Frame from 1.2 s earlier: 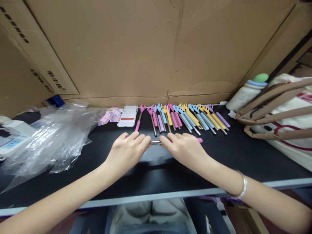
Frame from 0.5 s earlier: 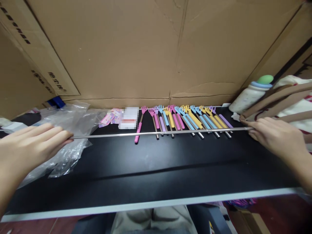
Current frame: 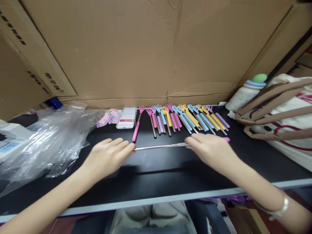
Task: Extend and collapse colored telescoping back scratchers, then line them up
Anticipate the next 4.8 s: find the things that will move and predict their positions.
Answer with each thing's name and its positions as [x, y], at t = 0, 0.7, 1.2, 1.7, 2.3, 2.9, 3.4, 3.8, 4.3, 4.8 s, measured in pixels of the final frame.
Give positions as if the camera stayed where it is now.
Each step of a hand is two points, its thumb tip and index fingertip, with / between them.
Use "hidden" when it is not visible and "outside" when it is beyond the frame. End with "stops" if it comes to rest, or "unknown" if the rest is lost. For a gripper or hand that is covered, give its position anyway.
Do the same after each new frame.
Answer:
pink telescoping back scratcher: [160, 147] [157, 134] [158, 136] [158, 132] [158, 153] [160, 133] [158, 132] [161, 149] [155, 137] [159, 130]
left hand: [131, 148]/[129, 150] [86, 139]/[79, 141] [75, 141]/[73, 138] [89, 138]/[83, 140] [152, 155]/[146, 156] [82, 138]/[79, 143] [89, 137]/[87, 139] [156, 149]/[148, 152] [103, 140]/[96, 142] [84, 133]/[83, 135]
right hand: [190, 144]/[192, 147] [227, 131]/[229, 134] [237, 134]/[240, 134] [226, 128]/[232, 130] [166, 155]/[168, 154] [242, 132]/[239, 128] [224, 130]/[222, 128] [166, 148]/[170, 150] [204, 136]/[204, 135] [233, 131]/[229, 130]

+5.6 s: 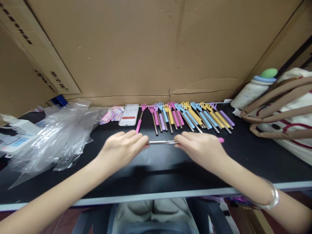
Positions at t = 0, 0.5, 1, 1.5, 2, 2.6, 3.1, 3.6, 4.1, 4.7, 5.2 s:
pink telescoping back scratcher: [163, 142] [163, 132] [161, 132] [161, 152] [160, 132] [162, 135] [162, 146] [156, 142] [151, 136] [151, 135] [149, 127]
left hand: [145, 142]/[139, 144] [88, 138]/[85, 139] [83, 137]/[76, 141] [154, 151]/[146, 154] [110, 136]/[103, 139] [83, 137]/[86, 138] [139, 148]/[135, 149] [146, 142]/[143, 141] [143, 123]/[146, 125] [146, 127]/[153, 125] [141, 135]/[141, 129]
right hand: [178, 141]/[181, 143] [244, 132]/[242, 131] [240, 130]/[239, 130] [167, 151]/[172, 153] [211, 133]/[215, 133] [246, 138]/[243, 134] [189, 146]/[188, 144] [172, 145]/[168, 142] [160, 164]/[158, 155] [150, 170]/[150, 149] [147, 150]/[148, 138]

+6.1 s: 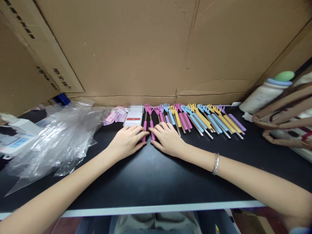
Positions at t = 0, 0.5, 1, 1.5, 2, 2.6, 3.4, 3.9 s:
pink claw with metal shaft: [159, 119] [159, 119] [159, 119] [159, 119] [159, 119] [159, 119] [159, 119] [162, 125]
left hand: [146, 141]/[148, 133] [146, 142]/[148, 132] [147, 140]/[147, 134] [156, 158]/[151, 159] [155, 158]/[155, 160] [155, 158]/[154, 161] [155, 156]/[158, 157] [154, 156]/[157, 158]
right hand: [151, 141]/[150, 130] [153, 140]/[150, 130] [154, 139]/[151, 135] [163, 156]/[167, 157] [165, 157]/[167, 159] [165, 157]/[167, 159] [164, 140]/[160, 126] [166, 142]/[161, 132]

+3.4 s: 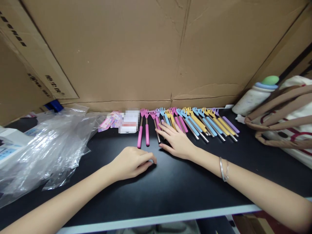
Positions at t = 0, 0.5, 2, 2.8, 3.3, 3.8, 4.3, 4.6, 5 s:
pink claw with metal shaft: [156, 127] [157, 130] [159, 147] [168, 160] [163, 164] [153, 158] [149, 159] [149, 158] [143, 149]
pink handle sleeve: [158, 124] [159, 127] [173, 156] [191, 145] [190, 145] [196, 150] [189, 146] [189, 146] [187, 129]
left hand: [151, 162]/[154, 163] [150, 162]/[153, 164] [149, 163]/[152, 165] [151, 164]/[149, 160] [150, 174]/[154, 162] [149, 157]/[153, 153] [149, 159]/[150, 154] [148, 156]/[147, 154] [145, 147]/[145, 146]
right hand: [160, 145]/[156, 130] [162, 147]/[157, 136] [169, 163]/[174, 157] [199, 154]/[196, 153] [191, 155]/[192, 154] [168, 156]/[168, 152] [188, 145]/[191, 141] [187, 145]/[193, 143] [184, 130]/[188, 128]

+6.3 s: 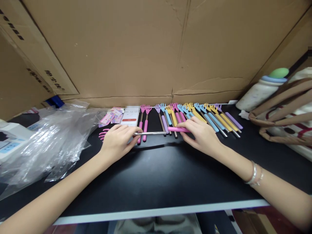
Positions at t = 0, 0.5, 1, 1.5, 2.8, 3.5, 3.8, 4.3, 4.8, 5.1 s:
pink claw with metal shaft: [136, 133] [136, 132] [135, 132] [136, 132] [136, 134] [137, 137] [138, 135] [145, 123] [143, 127] [143, 128]
pink handle sleeve: [181, 130] [179, 131] [178, 131] [178, 132] [178, 133] [178, 138] [179, 136] [189, 124] [187, 127] [187, 128]
left hand: [139, 135]/[140, 133] [137, 133]/[138, 132] [138, 133]/[139, 131] [138, 133]/[139, 132] [139, 135]/[138, 133] [138, 137]/[139, 136] [141, 137]/[141, 134] [124, 121]/[124, 118] [127, 123]/[126, 126] [128, 124]/[127, 126]
right hand: [183, 132]/[178, 128] [182, 133]/[177, 129] [181, 133]/[177, 130] [180, 134]/[176, 130] [180, 133]/[175, 132] [180, 136]/[175, 138] [178, 138]/[176, 136] [187, 126]/[185, 125] [185, 129]/[183, 128] [184, 130]/[182, 128]

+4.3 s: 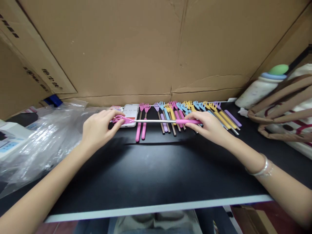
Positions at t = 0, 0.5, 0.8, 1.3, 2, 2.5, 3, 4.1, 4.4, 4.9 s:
pink claw with metal shaft: [144, 121] [142, 125] [142, 126] [142, 127] [142, 127] [142, 128] [142, 130] [141, 129] [140, 123] [141, 126]
pink handle sleeve: [188, 122] [186, 125] [185, 126] [186, 125] [186, 126] [186, 127] [186, 130] [182, 131] [179, 123] [178, 125]
left hand: [123, 119]/[122, 116] [125, 122]/[125, 124] [126, 122]/[126, 124] [126, 122]/[126, 124] [127, 123]/[127, 125] [126, 123]/[128, 123] [125, 125]/[127, 125] [123, 120]/[125, 121] [118, 116]/[119, 116] [120, 120]/[121, 120]
right hand: [185, 124]/[184, 123] [183, 127]/[181, 126] [183, 128]/[181, 126] [183, 128]/[182, 125] [183, 129]/[182, 126] [182, 130]/[182, 127] [182, 132]/[181, 130] [180, 132]/[178, 130] [184, 122]/[185, 122] [186, 121]/[188, 126]

